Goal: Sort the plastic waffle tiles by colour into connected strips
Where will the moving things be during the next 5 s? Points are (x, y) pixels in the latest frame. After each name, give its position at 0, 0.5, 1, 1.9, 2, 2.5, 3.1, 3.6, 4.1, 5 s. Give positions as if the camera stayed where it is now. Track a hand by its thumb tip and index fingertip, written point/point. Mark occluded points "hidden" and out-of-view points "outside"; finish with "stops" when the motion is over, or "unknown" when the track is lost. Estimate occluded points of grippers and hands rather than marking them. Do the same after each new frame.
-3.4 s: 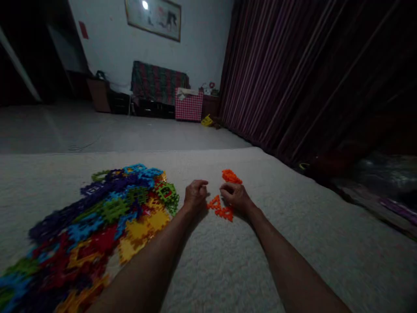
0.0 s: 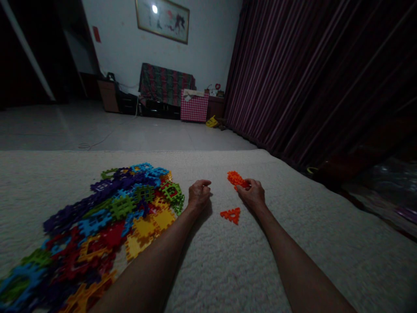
orange triangular tile: (231, 216) (231, 216) (231, 216) (236, 221) (236, 220) (233, 211) (233, 207) (234, 207) (244, 187) (245, 187)
left hand: (207, 189)/(211, 183) (206, 189)/(211, 183) (206, 189)/(211, 184) (223, 219)/(229, 215) (221, 221)/(230, 216) (224, 208)/(227, 208) (225, 208)/(226, 207) (224, 204)/(227, 204) (221, 202)/(225, 201) (221, 203)/(226, 200)
right hand: (238, 186)/(243, 181) (238, 186)/(243, 182) (242, 183)/(245, 180) (234, 220)/(229, 210) (234, 219)/(229, 211) (233, 209)/(235, 202) (225, 213)/(232, 198) (227, 210)/(233, 198) (237, 189)/(248, 181) (241, 189)/(251, 182)

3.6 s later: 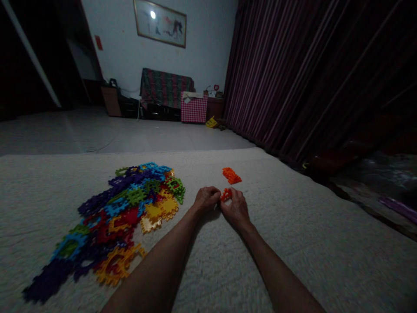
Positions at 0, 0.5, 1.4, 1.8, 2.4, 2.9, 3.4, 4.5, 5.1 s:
orange triangular tile: (226, 195) (237, 180) stops
green square tile: (175, 185) (175, 185) (175, 185) (175, 185) (181, 184) (187, 184) (193, 186) (188, 192) (188, 192)
left hand: (218, 194)/(222, 194) (216, 192)/(220, 192) (216, 193)/(221, 191) (210, 190)/(214, 185) (181, 186)/(181, 176) (190, 187)/(193, 183) (189, 188)/(194, 185) (148, 195)/(156, 195) (132, 219)/(136, 219)
right hand: (221, 199)/(227, 189) (231, 182)/(241, 175) (234, 181)/(243, 176) (228, 190)/(231, 183) (218, 192)/(214, 187) (217, 192)/(214, 188) (216, 192)/(214, 188) (202, 202)/(198, 197) (111, 281)/(118, 247)

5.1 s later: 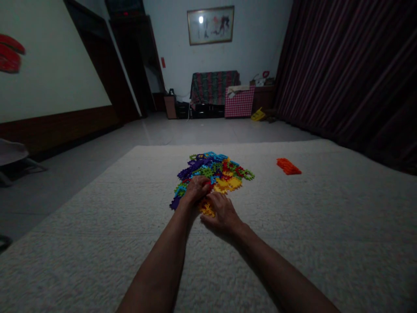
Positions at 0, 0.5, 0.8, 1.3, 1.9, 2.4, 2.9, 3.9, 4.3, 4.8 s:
bunch of yellow tiles: (208, 208) (211, 202) (236, 184) (233, 182) (224, 186) (221, 187) (220, 186) (254, 178) (266, 176) (269, 178)
left hand: (209, 186)/(210, 186) (209, 188)/(212, 185) (208, 180)/(212, 179) (206, 180)/(211, 175) (203, 176)/(206, 172) (204, 176)/(208, 173) (205, 177)/(209, 176) stops
right hand: (204, 214)/(206, 198) (211, 209)/(210, 195) (235, 188)/(238, 181) (234, 187)/(235, 180) (221, 195)/(224, 177) (222, 193)/(223, 188) (226, 192)/(221, 187) unknown

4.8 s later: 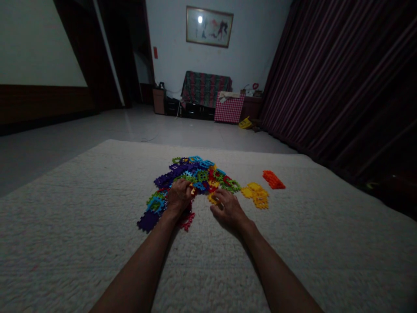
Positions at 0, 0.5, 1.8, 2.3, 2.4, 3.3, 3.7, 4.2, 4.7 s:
yellow square frame tile: (213, 198) (233, 196) (269, 206) stops
yellow open waffle tile: (192, 190) (192, 191) (202, 186) (209, 196) (210, 196) (245, 186) (253, 188) stops
left hand: (187, 187)/(192, 186) (187, 187)/(192, 186) (199, 186)/(202, 188) (208, 190)/(212, 195) (208, 191)/(212, 195) (203, 191)/(207, 196) (201, 194)/(205, 191) stops
right hand: (213, 206)/(211, 198) (237, 194)/(232, 183) (213, 200)/(212, 189) (207, 204)/(207, 194) (208, 203)/(208, 195) (242, 191)/(249, 181) (222, 195)/(217, 185) (216, 190)/(213, 184) (221, 185)/(216, 183)

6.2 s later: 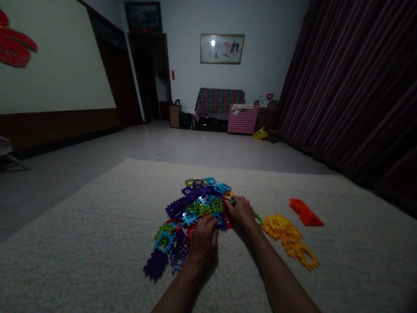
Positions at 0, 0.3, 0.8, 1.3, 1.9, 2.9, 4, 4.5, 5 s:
green square tile: (257, 219) (257, 219) (257, 219) (257, 219) (257, 219) (257, 219) (257, 219) (254, 227) hidden
solid yellow tile: (229, 197) (229, 197) (229, 197) (229, 197) (229, 197) (229, 197) (229, 199) (269, 224) (276, 220)
light blue square tile: (233, 202) (230, 204) (225, 209) (225, 208) (225, 208) (222, 200) (220, 207) hidden hidden
left hand: (213, 229)/(219, 221) (209, 229)/(217, 220) (207, 217)/(216, 212) (207, 180)/(207, 177) (204, 182)/(204, 177) (218, 199)/(224, 194) (208, 198)/(213, 191) (250, 232)/(247, 218) (223, 208)/(222, 209)
right hand: (226, 201)/(230, 200) (224, 198)/(225, 204) (224, 209)/(223, 209) (225, 209)/(223, 206) (225, 209)/(223, 207) (224, 209)/(223, 203) (235, 199)/(234, 198) (276, 213)/(273, 204) (231, 198)/(234, 188)

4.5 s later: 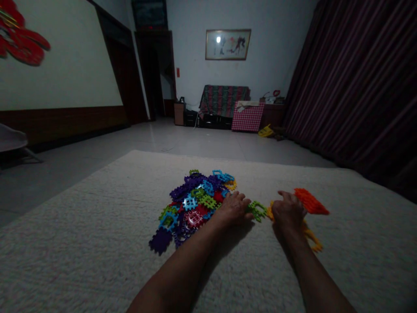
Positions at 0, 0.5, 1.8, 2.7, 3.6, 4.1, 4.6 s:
solid yellow tile: (272, 211) (279, 207) (279, 207) (279, 207) hidden hidden hidden
yellow square waffle tile: (231, 185) (231, 185) (231, 185) (231, 185) (240, 188) (243, 189) (254, 193)
left hand: (253, 217)/(250, 205) (226, 195)/(225, 196) (213, 187)/(214, 188) (214, 189)/(214, 187) (215, 189)/(216, 188) (215, 189)/(216, 189) (232, 193)/(234, 191)
right hand: (279, 200)/(277, 192) (235, 187)/(237, 178) (225, 190)/(224, 181) unknown

